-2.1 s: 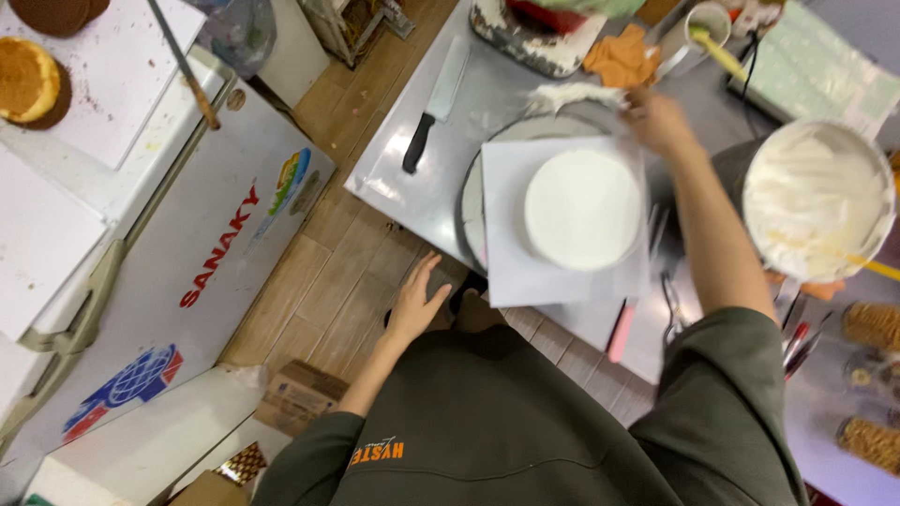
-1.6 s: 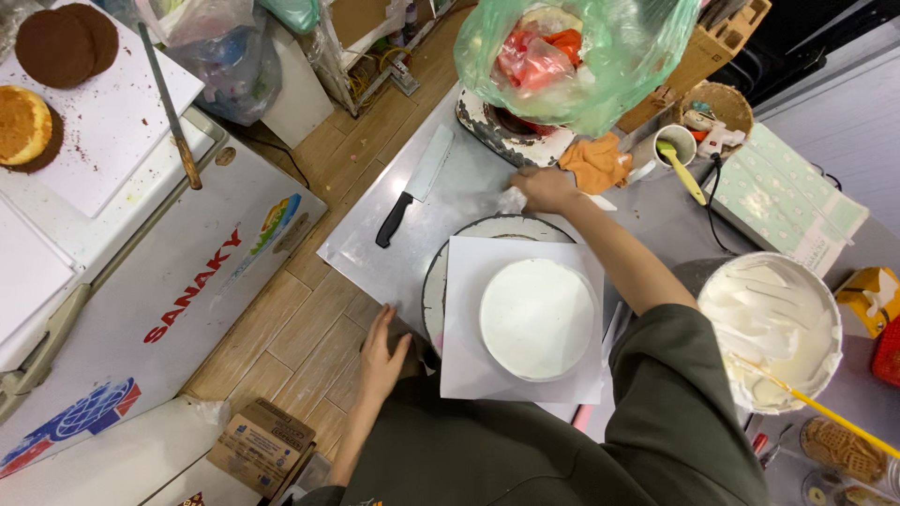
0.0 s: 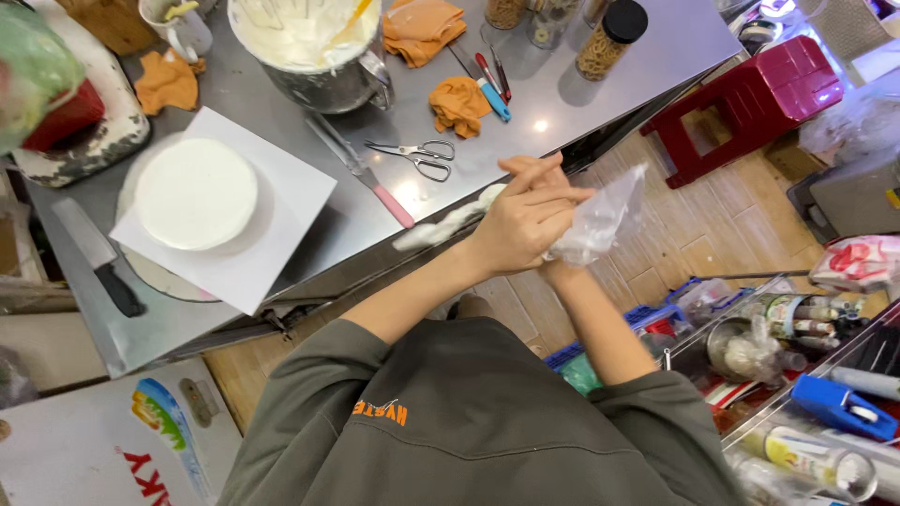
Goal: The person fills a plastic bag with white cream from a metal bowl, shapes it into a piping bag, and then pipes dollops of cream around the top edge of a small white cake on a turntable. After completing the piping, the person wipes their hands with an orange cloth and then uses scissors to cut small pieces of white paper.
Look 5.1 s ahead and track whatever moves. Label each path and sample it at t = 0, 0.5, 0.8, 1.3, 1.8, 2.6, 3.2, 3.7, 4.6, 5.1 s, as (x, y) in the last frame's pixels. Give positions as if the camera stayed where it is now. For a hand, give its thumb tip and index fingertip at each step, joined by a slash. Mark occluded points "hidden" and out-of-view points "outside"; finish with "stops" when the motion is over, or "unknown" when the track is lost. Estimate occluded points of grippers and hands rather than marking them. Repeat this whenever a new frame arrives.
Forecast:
clear plastic piping bag: (570, 232) (581, 245) (579, 207) (549, 168) (557, 160) (472, 178) (507, 144) (534, 160) (468, 194) hidden
left hand: (569, 230)/(579, 216) (583, 258)/(586, 250) (561, 217)/(571, 197) (514, 184)/(516, 169) (470, 179)/(466, 163) (427, 164)/(466, 152) (403, 130)/(428, 110) (433, 162)/(493, 145) unknown
right hand: (512, 197)/(504, 169) (490, 184)/(476, 151) (489, 190)/(500, 149) (522, 191)/(526, 181) (583, 173)/(586, 162) (531, 158)/(516, 170) (634, 149)/(589, 135) (697, 162)/(628, 96) (572, 174)/(490, 161) outside

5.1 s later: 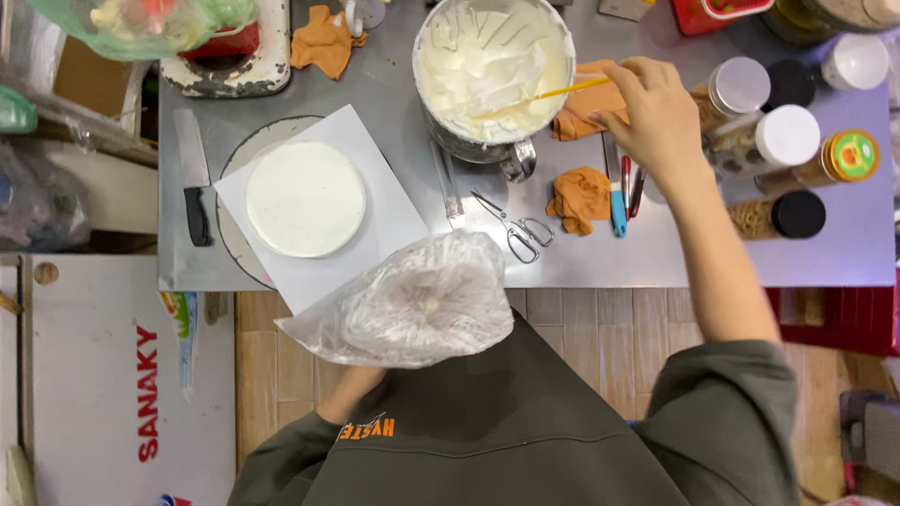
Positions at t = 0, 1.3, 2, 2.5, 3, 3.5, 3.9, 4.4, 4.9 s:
yellow spatula: (541, 96) (511, 38) outside (475, 183) (420, 167) (496, 85) (438, 106) (463, 150) (542, 64)
right hand: (597, 119)/(606, 79) (543, 31)/(543, 30) outside (545, 149)/(556, 143) (522, 122)/(511, 100) (566, 66)/(571, 64) (482, 112)/(481, 129) (553, 161)/(533, 145) (637, 103)/(615, 85)

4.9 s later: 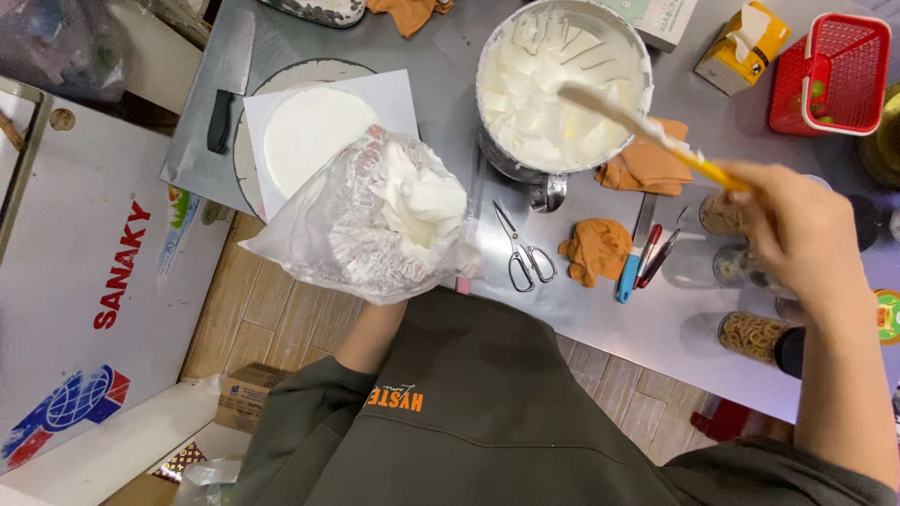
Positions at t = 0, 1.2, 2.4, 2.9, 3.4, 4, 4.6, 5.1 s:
clear plastic piping bag: hidden hidden hidden hidden (505, 186) (555, 144) (514, 103) (516, 167)
yellow spatula: (668, 142) (558, 136) (571, 145) stops
right hand: (727, 208)/(713, 180) (583, 132)/(592, 127) (619, 143)/(621, 113) (621, 166)/(518, 197) (730, 239)/(746, 181) (535, 225)/(558, 179) (533, 201)/(612, 139) (515, 242)/(551, 172)

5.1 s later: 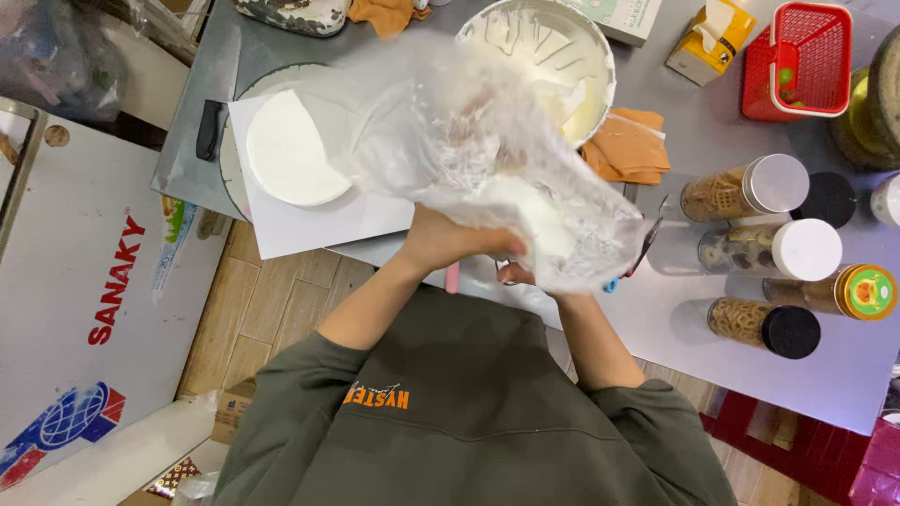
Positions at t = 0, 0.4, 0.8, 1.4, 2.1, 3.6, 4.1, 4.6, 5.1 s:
clear plastic piping bag: (499, 176) (482, 192) (513, 178) (596, 180) (642, 187) (675, 169) (680, 175) (647, 254) (653, 267)
left hand: (515, 264)/(496, 139) (488, 183)/(478, 164) (494, 173)/(462, 144) (538, 224)/(532, 148) (510, 201)/(522, 165) (474, 238)/(473, 217) (474, 237)/(474, 218) (475, 231)/(476, 214) (531, 258)/(531, 227)
right hand: (498, 248)/(530, 181) (542, 224)/(543, 180) (541, 201)/(532, 173) (707, 117)/(648, 165) (800, 157)/(729, 189) (769, 181)/(732, 194) (749, 184)/(721, 195) (699, 259)/(679, 265) (794, 293)/(731, 293)

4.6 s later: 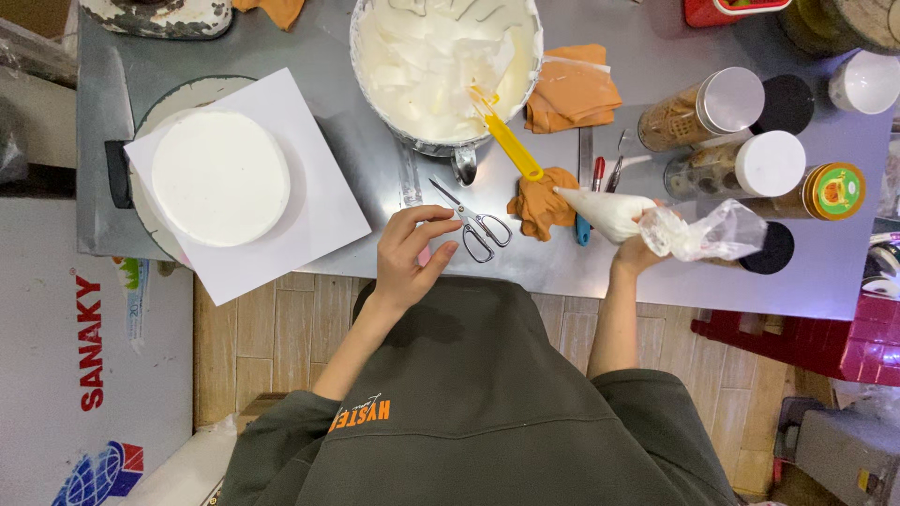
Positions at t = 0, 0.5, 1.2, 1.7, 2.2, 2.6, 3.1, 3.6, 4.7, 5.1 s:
clear plastic piping bag: (626, 218) (637, 240) (617, 244) (561, 230) (573, 235) (572, 252) (625, 274) (462, 311) (430, 315) (429, 301)
left hand: (456, 240)/(454, 222) (519, 263)/(515, 235) (519, 249)/(506, 250) (554, 300)/(557, 247) (552, 307)/(566, 257) (540, 314)/(549, 274) (486, 279)/(481, 276) (426, 384)/(430, 293) (319, 391)/(354, 299) (309, 313)/(380, 263)
right hand: (677, 216)/(658, 224) (777, 248)/(716, 256) (735, 223)/(684, 250) (644, 220)/(609, 183) (633, 223)/(594, 186) (671, 215)/(614, 228) (807, 235)/(738, 269) (565, 221)/(537, 272) (555, 232)/(515, 286) (532, 340)/(482, 264)

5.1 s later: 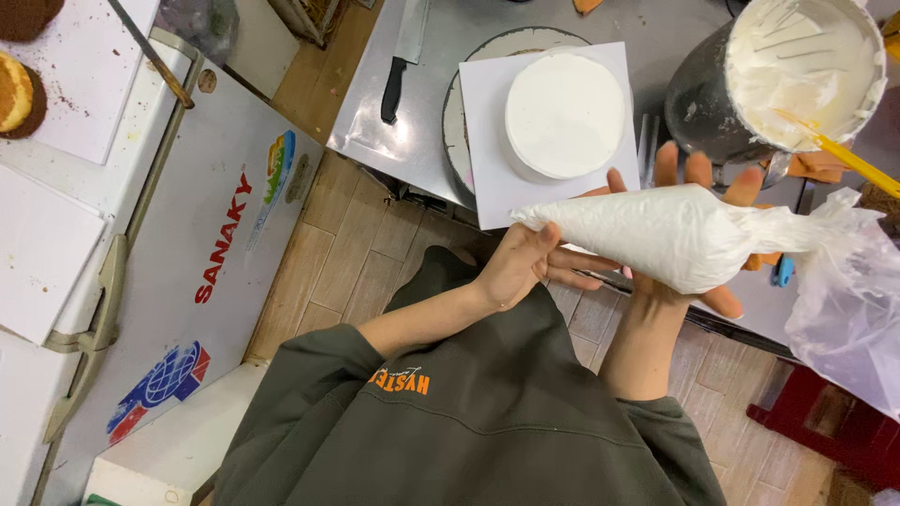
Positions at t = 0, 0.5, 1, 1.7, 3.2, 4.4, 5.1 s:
clear plastic piping bag: (661, 236) (630, 176) (622, 136) (626, 133) (633, 102) (649, 94) (656, 96)
white cake on square board: (565, 115) (565, 115) (565, 115) (563, 112) (580, 92) (579, 77) (579, 77)
round cake turntable: (532, 118) (532, 118) (532, 118) (540, 112) (562, 84) (560, 69) (560, 69)
left hand: (540, 219)/(595, 199) (496, 222)/(547, 226) (419, 208)/(452, 200) (436, 211)/(453, 202) (463, 159)/(486, 170) (455, 158)/(480, 166) (453, 155)/(478, 160)
right hand: (780, 299)/(751, 203) (698, 151)/(667, 167) (704, 107)/(640, 132) (708, 102)/(647, 130) (689, 61)/(649, 82) (724, 57)/(681, 78) (709, 58)/(683, 69)

